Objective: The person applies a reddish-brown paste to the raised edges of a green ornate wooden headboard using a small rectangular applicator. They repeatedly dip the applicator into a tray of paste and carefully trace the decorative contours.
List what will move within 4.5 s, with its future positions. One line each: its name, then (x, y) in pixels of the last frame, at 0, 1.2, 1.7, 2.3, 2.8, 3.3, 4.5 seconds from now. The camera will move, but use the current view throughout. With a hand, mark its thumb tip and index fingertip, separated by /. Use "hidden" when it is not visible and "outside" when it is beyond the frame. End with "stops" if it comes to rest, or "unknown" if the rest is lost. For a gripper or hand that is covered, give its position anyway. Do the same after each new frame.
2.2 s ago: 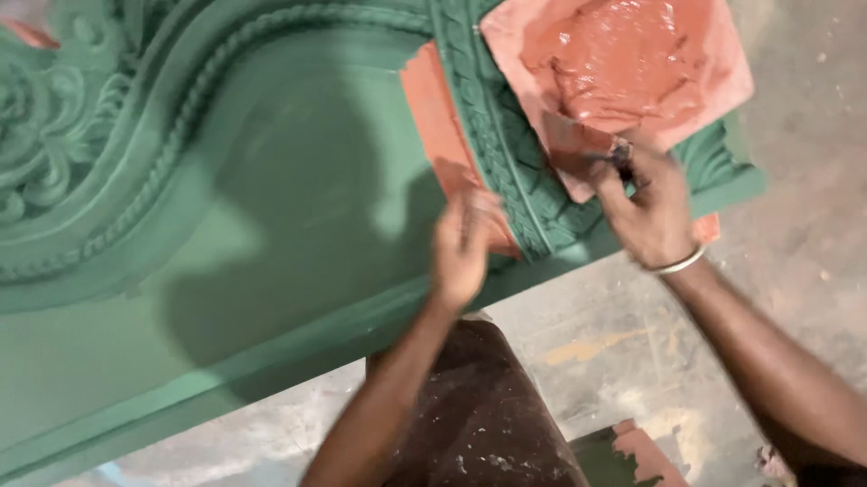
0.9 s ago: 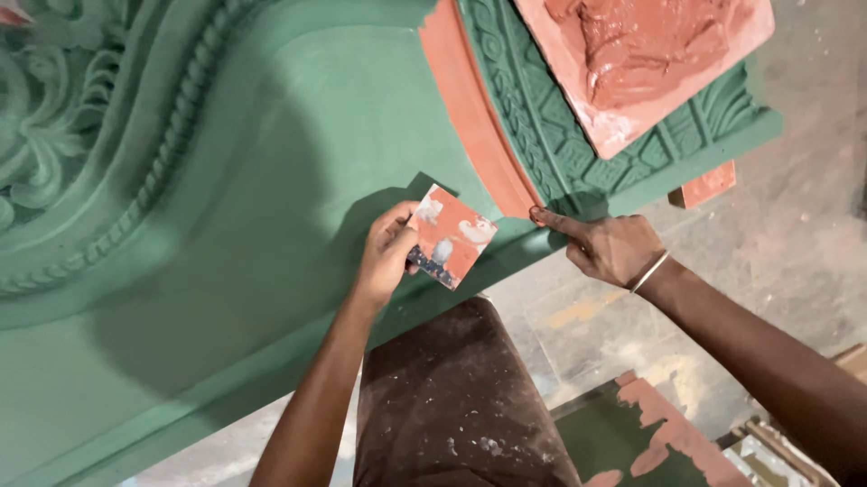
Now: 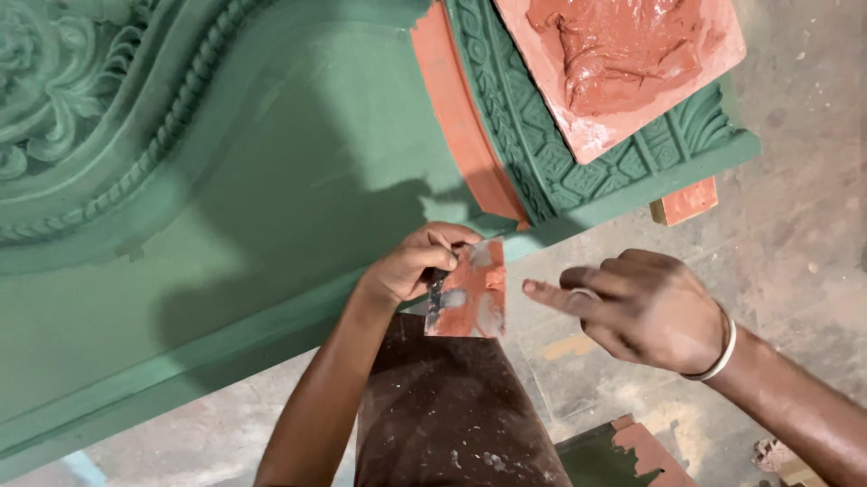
small rectangular paste-smeared metal scraper: (466, 288) (367, 146) (384, 168) (416, 239) (442, 272) (456, 279) (433, 258)
left hand: (452, 261)/(482, 246) (335, 126)/(378, 116) (353, 148)/(389, 139) (395, 217)/(427, 214) (435, 244)/(468, 239) (443, 251)/(468, 251) (410, 241)/(436, 228)
right hand: (584, 313)/(518, 283) (434, 77)/(444, 23) (473, 131)/(465, 78) (511, 265)/(520, 212) (514, 298)/(489, 247) (553, 278)/(537, 232) (511, 234)/(484, 197)

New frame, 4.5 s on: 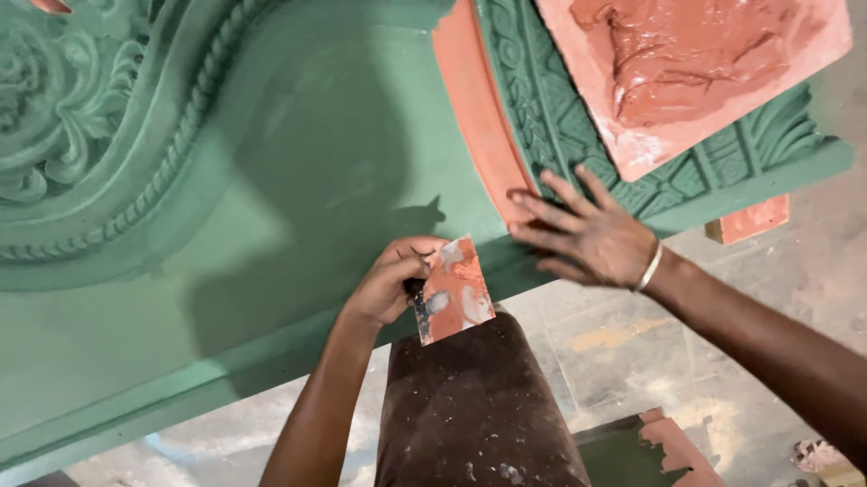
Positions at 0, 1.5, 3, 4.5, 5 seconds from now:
small rectangular paste-smeared metal scraper: (451, 289) (781, 244) (652, 95) (183, 70) (211, 63)
right hand: (538, 268)/(509, 227) (794, 259)/(776, 255) (667, 107)/(664, 65) (195, 86)/(176, 62) (238, 88)/(213, 58)

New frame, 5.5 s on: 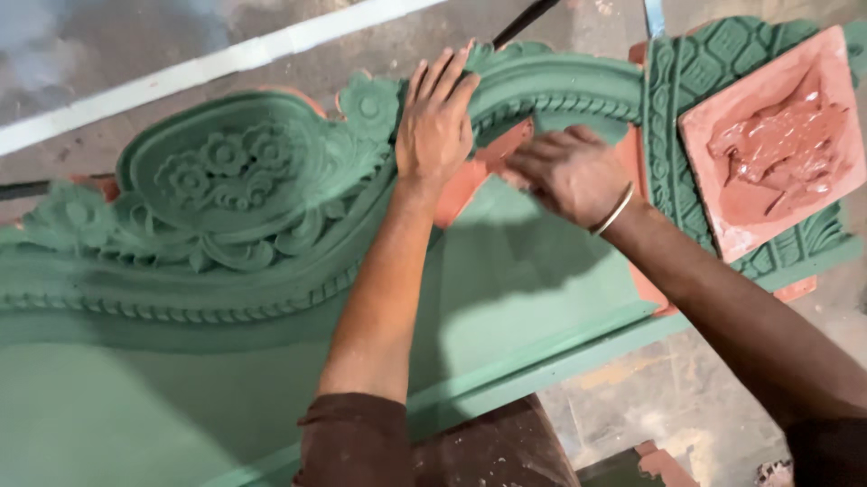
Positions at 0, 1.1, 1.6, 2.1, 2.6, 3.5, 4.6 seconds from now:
small rectangular paste-smeared metal scraper: (509, 170) (556, 144) (591, 133) (618, 129) (480, 245) (420, 265) (375, 328)
left hand: (455, 108)/(470, 76) (482, 130)/(498, 89) (481, 126)/(501, 89) (479, 125)/(499, 88) (366, 215)/(370, 177) (317, 261)/(304, 223) (277, 293)/(268, 263)
right hand: (516, 177)/(509, 155) (568, 170)/(553, 147) (608, 157)/(586, 131) (630, 148)/(616, 119) (517, 254)/(478, 232) (418, 273)/(403, 255) (378, 339)/(370, 323)

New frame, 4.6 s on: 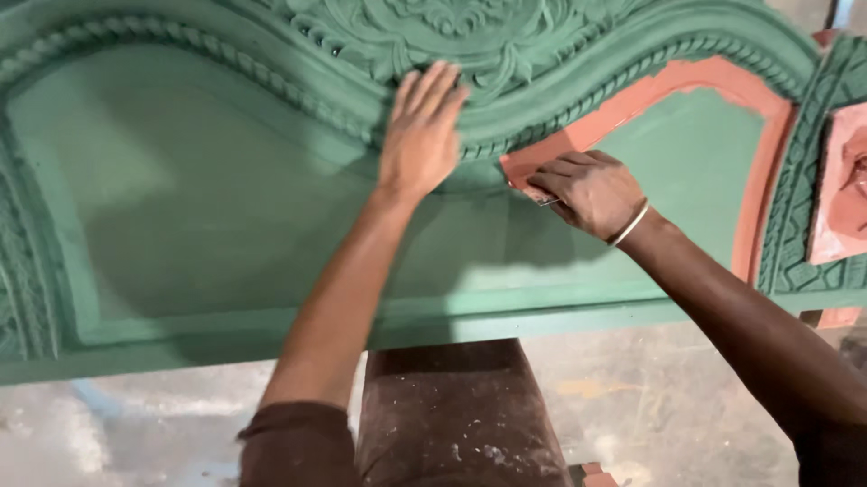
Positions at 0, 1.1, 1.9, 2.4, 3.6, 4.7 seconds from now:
small rectangular paste-smeared metal scraper: (539, 189) (488, 191) (427, 196) (403, 198) (348, 174) (320, 156)
left hand: (447, 130)/(461, 91) (382, 146)/(388, 100) (377, 145)/(379, 98) (291, 130)/(295, 83) (264, 125)/(270, 75) (229, 112)/(230, 58)
right hand: (539, 201)/(534, 185) (491, 198)/(489, 183) (438, 210)/(424, 181) (400, 201)/(397, 183) (356, 198)/(335, 167) (333, 178)/(303, 142)

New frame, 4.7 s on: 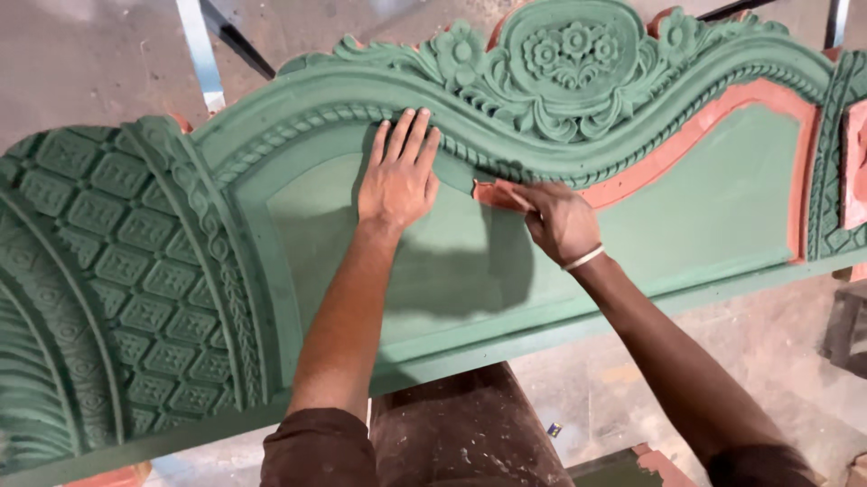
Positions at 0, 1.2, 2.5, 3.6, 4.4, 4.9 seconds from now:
small rectangular paste-smeared metal scraper: (518, 198) (439, 196) (400, 146) (328, 142) (252, 193) (231, 202)
left hand: (430, 171)/(434, 129) (371, 157)/(369, 109) (326, 158)/(320, 111) (251, 154)/(242, 114) (202, 154)/(202, 124) (165, 144)/(163, 113)
right hand: (529, 213)/(503, 188) (450, 212)/(428, 187) (405, 166)/(400, 145) (339, 160)/(323, 137) (264, 196)/(246, 182) (252, 205)/(224, 188)

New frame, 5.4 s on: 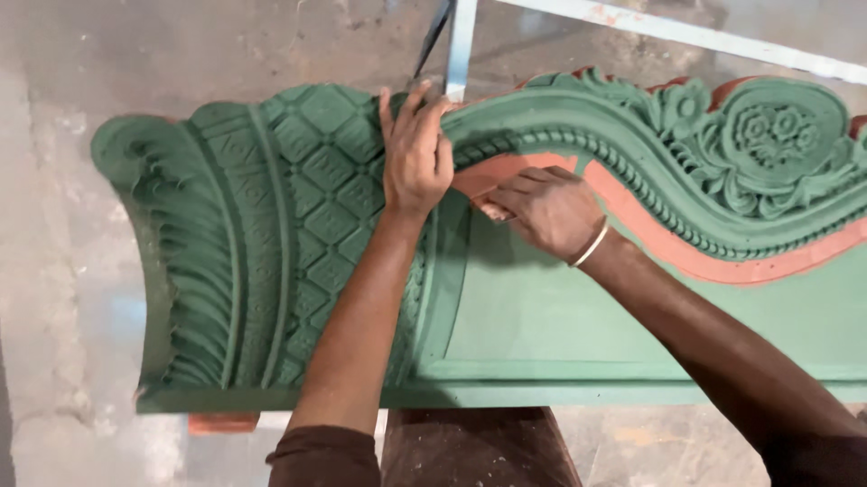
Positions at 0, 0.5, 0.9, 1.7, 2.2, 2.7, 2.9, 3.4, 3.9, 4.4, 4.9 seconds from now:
small rectangular paste-smeared metal scraper: (493, 203) (564, 175) (593, 175) (455, 328) (438, 361) (431, 383) (454, 382) (455, 353) (444, 336) (452, 329) (481, 286)
left hand: (436, 131)/(448, 103) (472, 140)/(485, 105) (487, 137)/(502, 106) (373, 285)/(372, 251) (358, 340)/(349, 318) (362, 330)/(349, 311) (356, 331)/(345, 313) (365, 334)/(352, 315) (384, 335)/(375, 309) (382, 337)/(376, 312) (391, 257)/(385, 233)
right hand: (505, 217)/(487, 198) (557, 178)/(551, 161) (597, 192)/(582, 170) (473, 335)/(440, 332) (456, 362)/(437, 358) (447, 378)/(436, 377) (468, 383)/(444, 380) (474, 350)/(458, 357) (462, 334)/(438, 335) (465, 333)/(443, 326) (479, 299)/(468, 281)

